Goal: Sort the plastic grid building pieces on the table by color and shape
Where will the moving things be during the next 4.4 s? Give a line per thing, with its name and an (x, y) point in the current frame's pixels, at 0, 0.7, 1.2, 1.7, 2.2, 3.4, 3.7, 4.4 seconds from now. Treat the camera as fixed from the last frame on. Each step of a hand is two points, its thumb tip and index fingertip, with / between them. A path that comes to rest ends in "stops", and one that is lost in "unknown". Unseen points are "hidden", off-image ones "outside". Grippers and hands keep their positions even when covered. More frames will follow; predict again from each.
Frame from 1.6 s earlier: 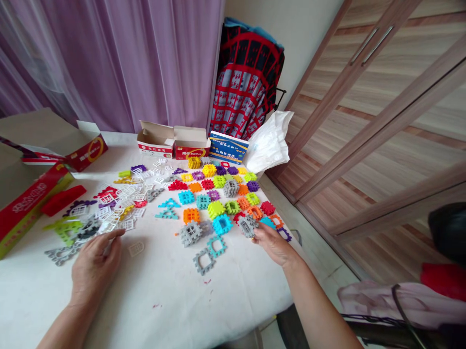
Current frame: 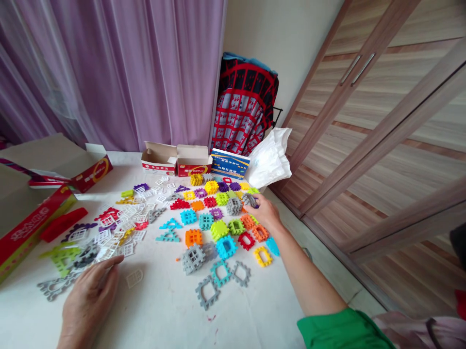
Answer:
grey square grid piece: (250, 201) (235, 202) stops
grey square frame piece: (208, 292) (208, 292) (208, 292) (208, 292) (208, 294) (242, 278) (247, 261) hidden
right hand: (245, 207)/(250, 196) (232, 204)/(240, 196) (242, 210)/(243, 207) (246, 278)/(244, 269) (214, 308)/(206, 288) (247, 286)/(233, 273) (248, 272)/(240, 258) (222, 269)/(208, 250)

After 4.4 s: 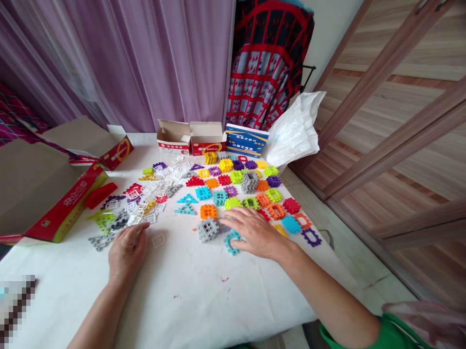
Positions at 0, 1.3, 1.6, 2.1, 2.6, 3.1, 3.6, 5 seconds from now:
grey triangle piece: (119, 221) hidden hidden (119, 231) (184, 219) (207, 171) (189, 175) hidden
left hand: (144, 231)/(148, 226) (139, 234)/(148, 228) (116, 232)/(120, 222) (120, 230)/(122, 223) (180, 233)/(180, 231) (154, 224)/(160, 219) (147, 223)/(151, 216) (143, 221)/(148, 215)
right hand: (233, 239)/(220, 223) (202, 240)/(191, 222) (179, 255)/(168, 248) (189, 249)/(181, 249) (186, 220)/(184, 216) (207, 174)/(205, 173) (191, 172)/(185, 173) (177, 190)/(172, 188)

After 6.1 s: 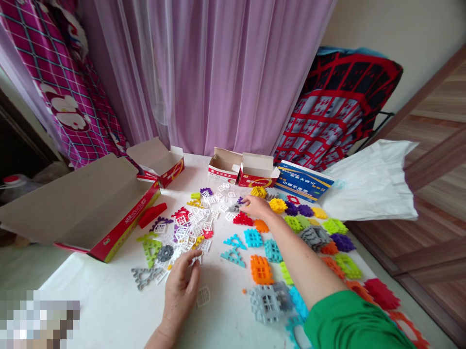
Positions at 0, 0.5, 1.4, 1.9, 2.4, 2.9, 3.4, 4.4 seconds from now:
grey triangle piece: (142, 276) (142, 276) (145, 275) (204, 283) (238, 205) (235, 209) (231, 211) hidden
left hand: (195, 263)/(199, 254) (193, 263)/(201, 257) (141, 276)/(139, 284) (203, 278)/(201, 275) (164, 248)/(163, 238) (164, 247)/(162, 236) (167, 248)/(166, 238) (173, 233)/(170, 223)
right hand: (241, 208)/(242, 203) (248, 222)/(245, 222) (224, 276)/(218, 277) (215, 285)/(207, 281) (248, 206)/(247, 206) (244, 209)/(243, 206) (226, 221)/(231, 221) (210, 194)/(209, 188)

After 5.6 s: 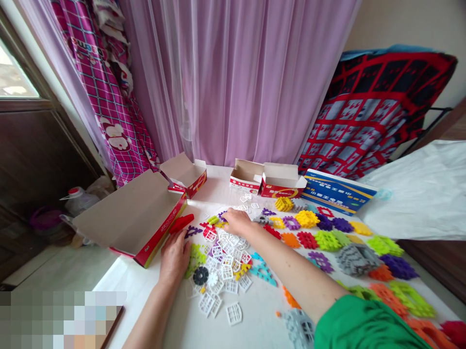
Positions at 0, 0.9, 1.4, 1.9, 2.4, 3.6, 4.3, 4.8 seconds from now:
lime green triangle piece: (197, 259) (197, 259) (197, 259) (197, 259) (191, 262) (232, 246) (275, 226) (258, 237)
purple square piece with white grid: (224, 216) (234, 215) (231, 218) stops
left hand: (187, 240)/(189, 230) (188, 233)/(187, 234) (187, 234)/(187, 233) (180, 236)/(182, 232) (181, 235)/(182, 232) (228, 245)/(222, 249) (270, 269)/(263, 243) (245, 261)/(242, 241)
right hand: (226, 226)/(223, 222) (241, 227)/(229, 215) (248, 220)/(240, 218) (196, 265)/(193, 257) (195, 264)/(194, 254) (236, 241)/(233, 236) (282, 229)/(279, 231) (266, 237)/(264, 236)

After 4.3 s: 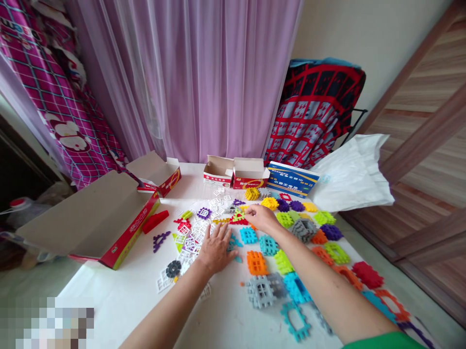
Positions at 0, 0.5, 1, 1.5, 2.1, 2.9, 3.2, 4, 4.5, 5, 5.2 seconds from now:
lime green triangle piece: (239, 214) (227, 225) (224, 229) stops
yellow triangle piece: (220, 222) (220, 222) (220, 222) (220, 222) (220, 222) (216, 218) (225, 243) (224, 250) (226, 255) hidden hidden
yellow triangle piece: (213, 256) (213, 256) (213, 256) (213, 256) (213, 256) hidden hidden (186, 250) (186, 249) (193, 247) (192, 244)
purple square piece with white grid: (204, 212) (204, 212) (204, 212) (204, 212) (202, 215) (206, 226) stops
left hand: (238, 252)/(233, 231) (216, 249)/(214, 231) (203, 245)/(203, 236) (167, 244)/(172, 241) (181, 249)/(183, 244) (188, 252)/(190, 248) (189, 252)/(189, 248) (182, 254)/(186, 248) (180, 251)/(184, 247) (182, 251)/(187, 247) (189, 250)/(187, 243)
right hand: (246, 217)/(245, 218) (234, 225)/(233, 225) (236, 217)/(233, 221) (227, 229)/(224, 229) (206, 222)/(201, 220) (223, 218)/(215, 211) (235, 243)/(235, 248) (234, 250)/(238, 255) (240, 253)/(235, 252) (198, 251)/(196, 241) (198, 243)/(196, 245)

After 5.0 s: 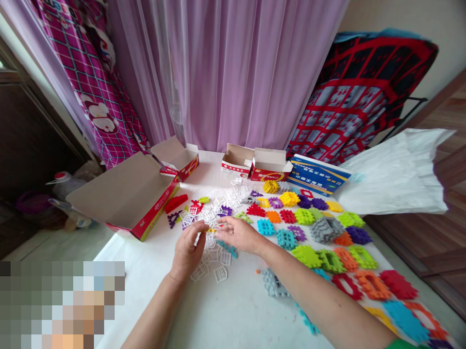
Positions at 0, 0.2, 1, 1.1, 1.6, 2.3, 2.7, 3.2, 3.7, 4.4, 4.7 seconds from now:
yellow triangle piece: (211, 231) (211, 228) (212, 236) (214, 237) (230, 232) (244, 240) stops
left hand: (202, 233)/(206, 229) (208, 233)/(205, 226) (208, 227)/(217, 232) (213, 232)/(217, 234) (213, 229)/(215, 231) (205, 227)/(205, 226) (205, 227)/(205, 227) (206, 228)/(205, 226) (205, 228)/(205, 226) (222, 247)/(221, 243) (227, 256)/(225, 249)
right hand: (216, 235)/(214, 226) (217, 227)/(215, 229) (217, 238)/(215, 235) (219, 239)/(217, 234) (240, 234)/(237, 230) (254, 246)/(256, 249) (253, 247)/(256, 247) (253, 246)/(258, 247) (253, 246)/(257, 246) (278, 237)/(276, 245) (294, 239)/(288, 246)

